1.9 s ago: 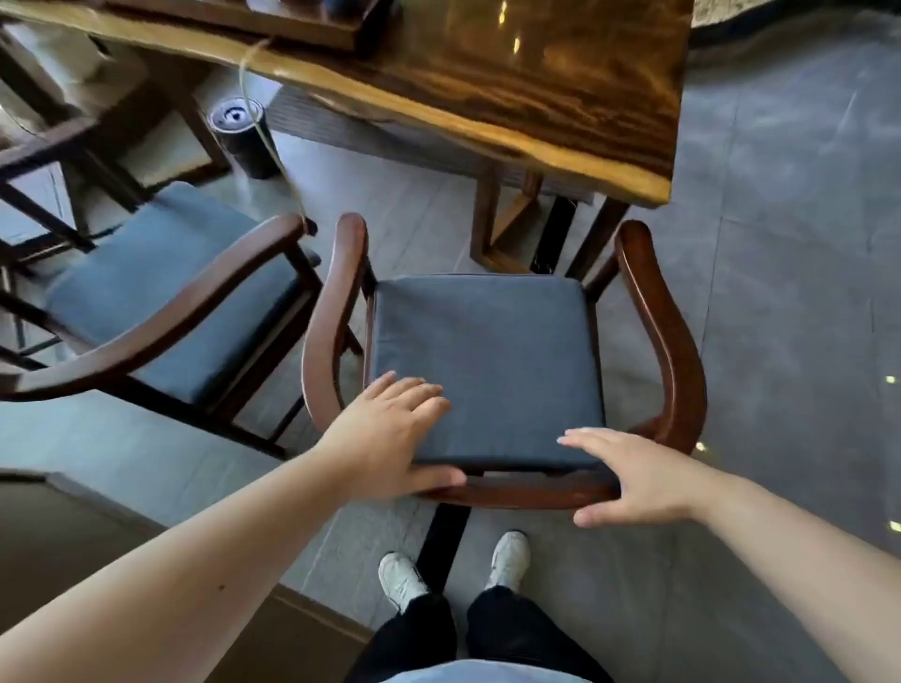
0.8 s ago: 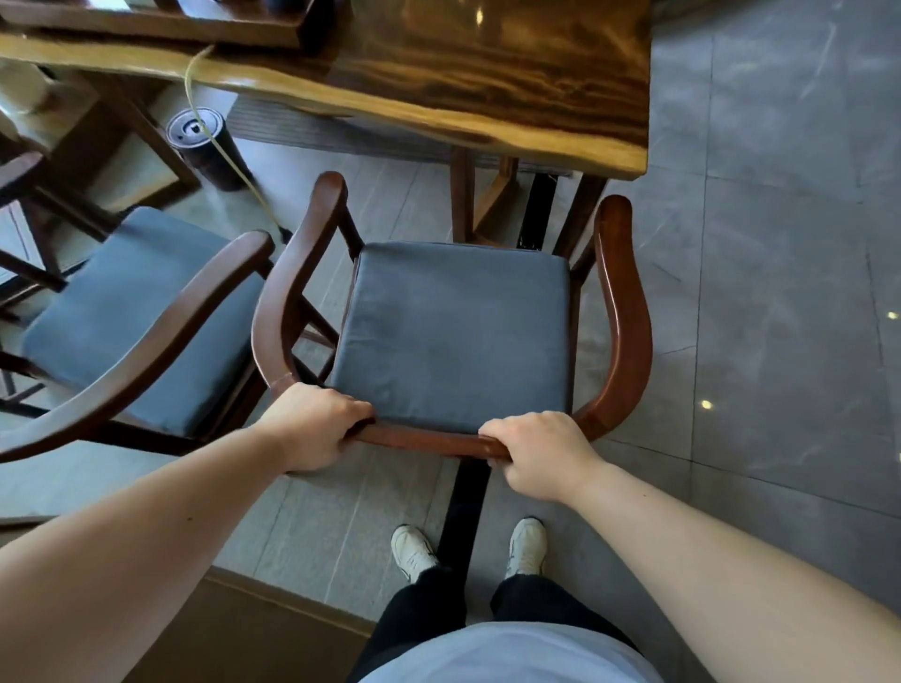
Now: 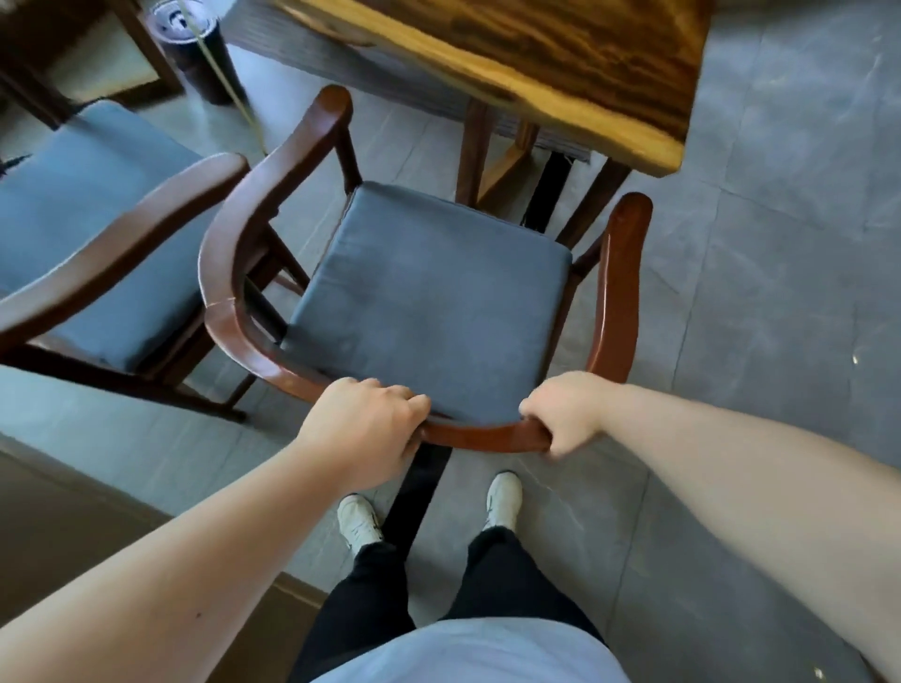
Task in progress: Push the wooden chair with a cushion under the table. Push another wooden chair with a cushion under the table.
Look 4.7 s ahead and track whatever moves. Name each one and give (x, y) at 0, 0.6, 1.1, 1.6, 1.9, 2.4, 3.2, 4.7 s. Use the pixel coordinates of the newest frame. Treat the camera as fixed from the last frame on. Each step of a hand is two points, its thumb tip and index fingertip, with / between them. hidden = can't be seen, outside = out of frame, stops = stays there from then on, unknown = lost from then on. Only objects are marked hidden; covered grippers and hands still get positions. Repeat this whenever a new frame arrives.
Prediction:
wooden armchair with blue cushion: (429, 306) (460, 287) (448, 258) (444, 258) (443, 253) (421, 249) stops
wooden armchair with blue cushion: (99, 239) (99, 239) (99, 239) (99, 239) (99, 239) (99, 239) (99, 239) (153, 221)
left hand: (416, 438)/(406, 426) (487, 417)/(475, 399) (391, 334)/(381, 310) (379, 334)/(369, 311) (370, 329)/(367, 278) (59, 345)/outside outside outside
right hand: (550, 456)/(544, 430) (615, 403)/(604, 390) (556, 376)/(554, 363) (546, 377)/(544, 367) (509, 375)/(489, 324) (211, 292)/(157, 219) (19, 290)/outside (41, 270)/(143, 269)

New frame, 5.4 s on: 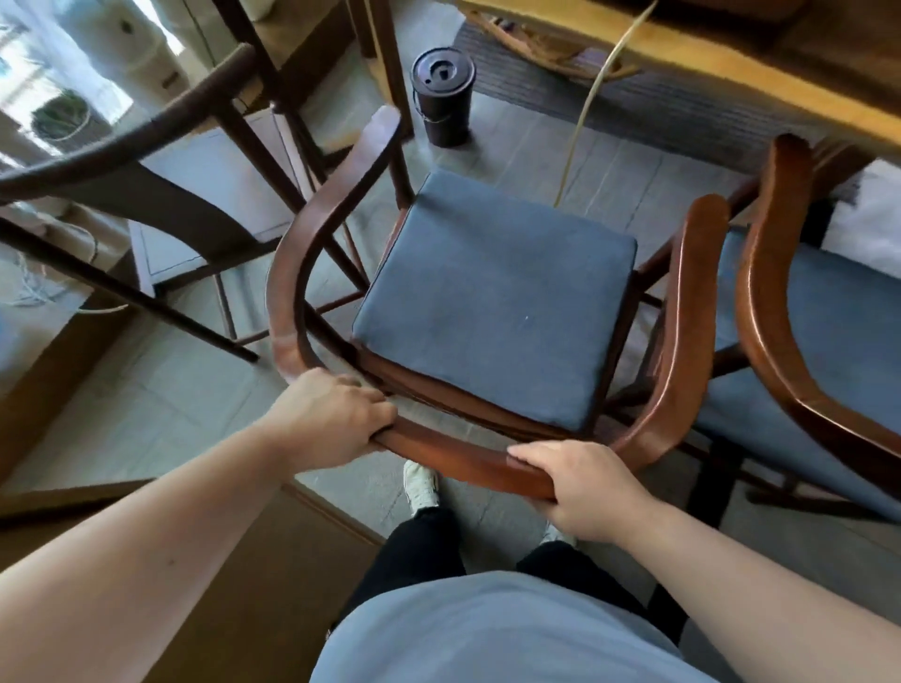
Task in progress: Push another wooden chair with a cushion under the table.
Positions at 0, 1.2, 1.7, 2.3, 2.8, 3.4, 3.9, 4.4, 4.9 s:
wooden armchair with blue cushion: (496, 307) (491, 274) (511, 262) (514, 262) (513, 239) (526, 223) (525, 225) (526, 221) (525, 211)
left hand: (393, 447)/(382, 428) (347, 345)/(350, 339) (420, 353)/(424, 326) (406, 348)/(395, 322) (397, 293)/(383, 272) (434, 268)/(420, 247) (431, 276)/(419, 253) (432, 275)/(457, 222) (286, 174)/(280, 97)
right hand: (533, 502)/(506, 453) (542, 441)/(551, 420) (609, 409)/(601, 384) (523, 389)/(537, 372) (495, 344)/(520, 333) (536, 322)/(560, 301) (533, 324)/(557, 304) (504, 314)/(539, 257) (331, 186)/(338, 94)

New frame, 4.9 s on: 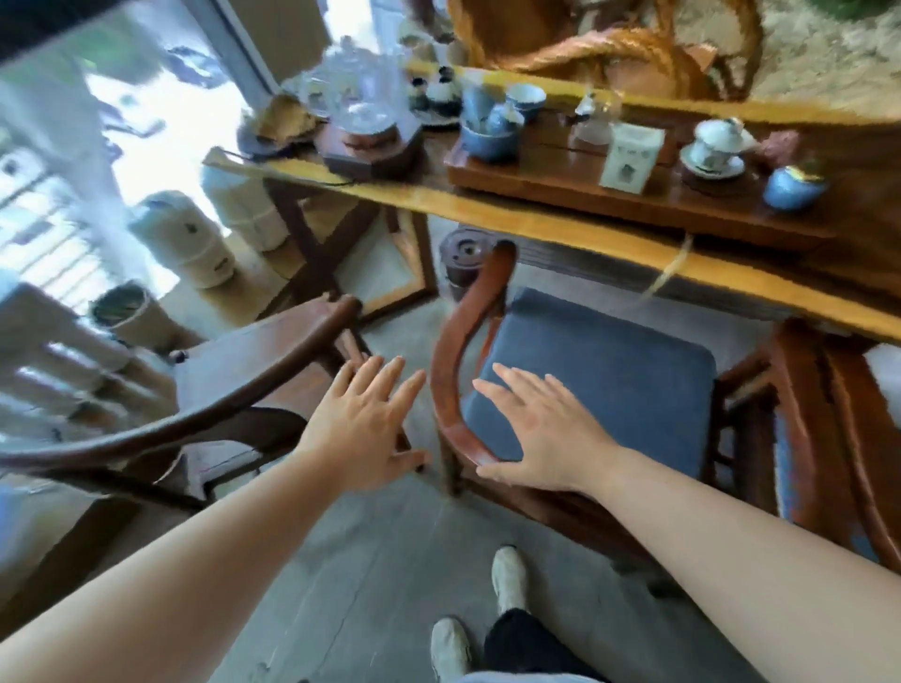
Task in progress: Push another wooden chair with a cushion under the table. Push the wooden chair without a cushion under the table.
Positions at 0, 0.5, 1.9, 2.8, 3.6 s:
wooden chair without a cushion: (253, 394) (253, 394) (265, 380) (298, 349) (310, 351)
left hand: (429, 454)/(416, 373) (266, 427)/(225, 356) (114, 451)/(129, 444) (116, 376)/(136, 373) (117, 351)/(131, 356)
right hand: (477, 467)/(476, 374) (373, 409)/(347, 337) (256, 415)/(275, 398) (221, 402)/(249, 391) (197, 419)/(233, 412)

